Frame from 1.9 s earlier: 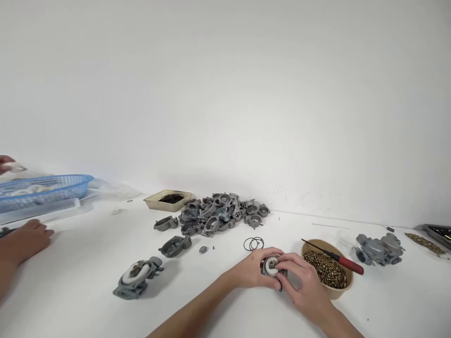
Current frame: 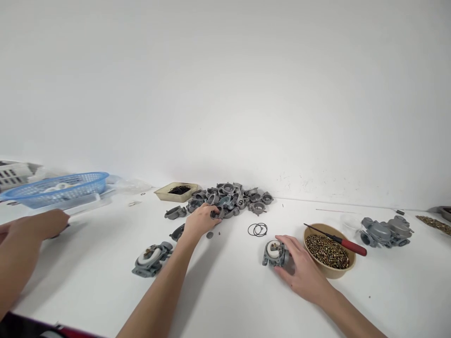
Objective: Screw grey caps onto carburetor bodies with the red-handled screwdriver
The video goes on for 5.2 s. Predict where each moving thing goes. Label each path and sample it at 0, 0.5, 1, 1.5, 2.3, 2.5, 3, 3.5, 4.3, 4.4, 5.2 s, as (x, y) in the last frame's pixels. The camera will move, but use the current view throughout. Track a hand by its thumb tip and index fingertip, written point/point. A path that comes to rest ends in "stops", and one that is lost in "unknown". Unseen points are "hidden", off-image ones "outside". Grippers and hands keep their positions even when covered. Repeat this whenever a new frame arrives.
grey carburetor body with white float: (275, 255) (274, 255) (274, 255) (273, 256) (276, 257) (277, 257) (287, 260) (287, 264) (285, 261) stops
grey carburetor cap: (217, 213) (250, 211) (278, 235) (276, 238) (276, 246) (277, 248) (288, 252) (288, 256) (287, 251) stops
left hand: (219, 218)/(218, 214) (249, 213)/(246, 215) (276, 238)/(271, 236) (275, 248)/(275, 228) (271, 261)/(276, 236) (271, 266)/(282, 240) (283, 268)/(298, 245) (299, 280)/(298, 252) (290, 260)/(296, 251) (290, 260)/(296, 251) (295, 262)/(295, 248)
right hand: (279, 265)/(274, 238) (278, 264)/(277, 232) (284, 250)/(286, 225) (285, 252)/(280, 229) (287, 261)/(279, 240) (305, 238)/(297, 230) (313, 245)/(320, 248) (318, 246)/(322, 249) (322, 238)/(316, 244) (316, 240)/(310, 246) (301, 253)/(297, 259)

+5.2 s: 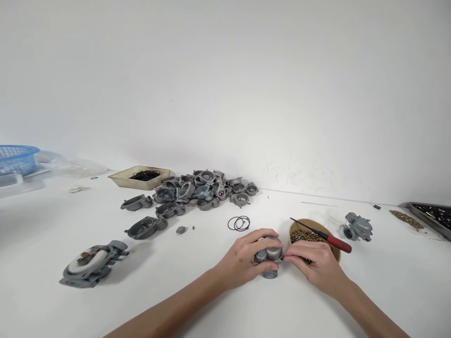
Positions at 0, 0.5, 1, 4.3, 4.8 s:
left hand: (280, 264)/(281, 248) (281, 266)/(281, 248) (283, 279)/(281, 249) (273, 260)/(280, 253) (278, 272)/(279, 255)

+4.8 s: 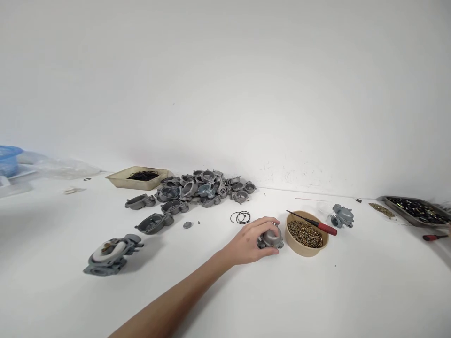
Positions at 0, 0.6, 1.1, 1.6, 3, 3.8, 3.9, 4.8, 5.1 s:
red-handled screwdriver: (317, 224) (317, 224) (317, 224) (317, 224) (317, 224) (315, 221) (315, 223) (294, 203) (293, 202)
left hand: (278, 251)/(278, 238) (274, 251)/(278, 241) (272, 250)/(278, 240) (267, 243)/(276, 232) (272, 245)/(279, 241) (275, 252)/(279, 230) (278, 255)/(279, 230) (278, 252)/(277, 229) (278, 250)/(276, 228)

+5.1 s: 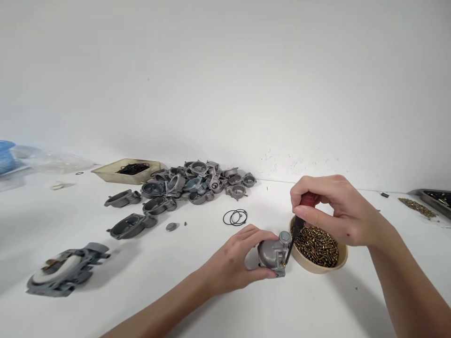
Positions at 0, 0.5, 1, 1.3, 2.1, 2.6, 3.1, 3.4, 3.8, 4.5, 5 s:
red-handled screwdriver: (300, 222) (296, 223) (292, 229) (294, 231) (300, 244) (301, 237) (298, 238) (296, 233) (297, 228) (302, 223) (304, 221)
left hand: (278, 273)/(277, 240) (279, 276)/(278, 241) (279, 276)/(277, 243) (280, 278)/(278, 243) (280, 278)/(279, 242) (280, 277)/(278, 242) (279, 275)/(279, 243) (275, 270)/(277, 241) (276, 263)/(274, 239) (278, 283)/(279, 234) (279, 290)/(276, 237)
right hand: (297, 208)/(300, 217) (294, 210)/(298, 217) (293, 222)/(276, 221) (292, 225)/(267, 202) (302, 230)/(273, 215) (291, 239)/(289, 224) (285, 245)/(271, 229) (281, 233)/(271, 218) (287, 229)/(283, 231) (309, 212)/(289, 201) (303, 215)/(299, 179)

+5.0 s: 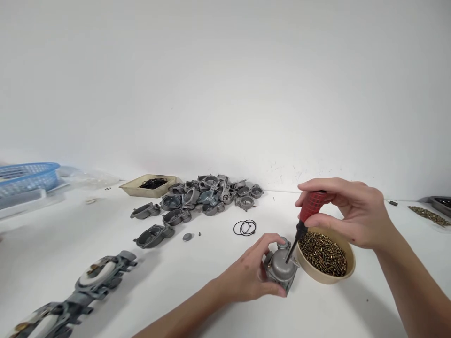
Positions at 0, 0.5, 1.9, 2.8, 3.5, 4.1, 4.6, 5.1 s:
red-handled screwdriver: (303, 225) (284, 233) (274, 233) (277, 232) (275, 240) (274, 236) (277, 238) (280, 242)
right hand: (304, 222)/(298, 192) (283, 232)/(273, 213) (278, 222)/(257, 207) (281, 220)/(263, 205) (284, 230)/(256, 221) (274, 233)/(252, 216) (283, 235)/(261, 222) (288, 238)/(262, 237)

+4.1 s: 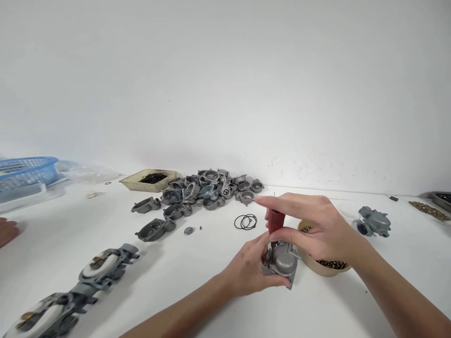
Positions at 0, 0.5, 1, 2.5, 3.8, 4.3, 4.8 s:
grey carburetor body with white float: (280, 265) (280, 264) (281, 265) (287, 269) stops
red-handled screwdriver: (275, 231) (277, 232) (280, 237) (284, 226) (281, 219) (280, 223) (279, 226)
left hand: (295, 287)/(285, 240) (295, 287)/(284, 240) (294, 287)/(284, 241) (290, 289)/(285, 243) (290, 288)/(280, 247) (294, 291)/(277, 255) (296, 293)/(286, 250)
right hand: (274, 228)/(252, 211) (283, 230)/(261, 217) (288, 232)/(262, 232) (293, 220)/(271, 211) (278, 213)/(270, 196) (280, 218)/(273, 201) (280, 220)/(273, 204)

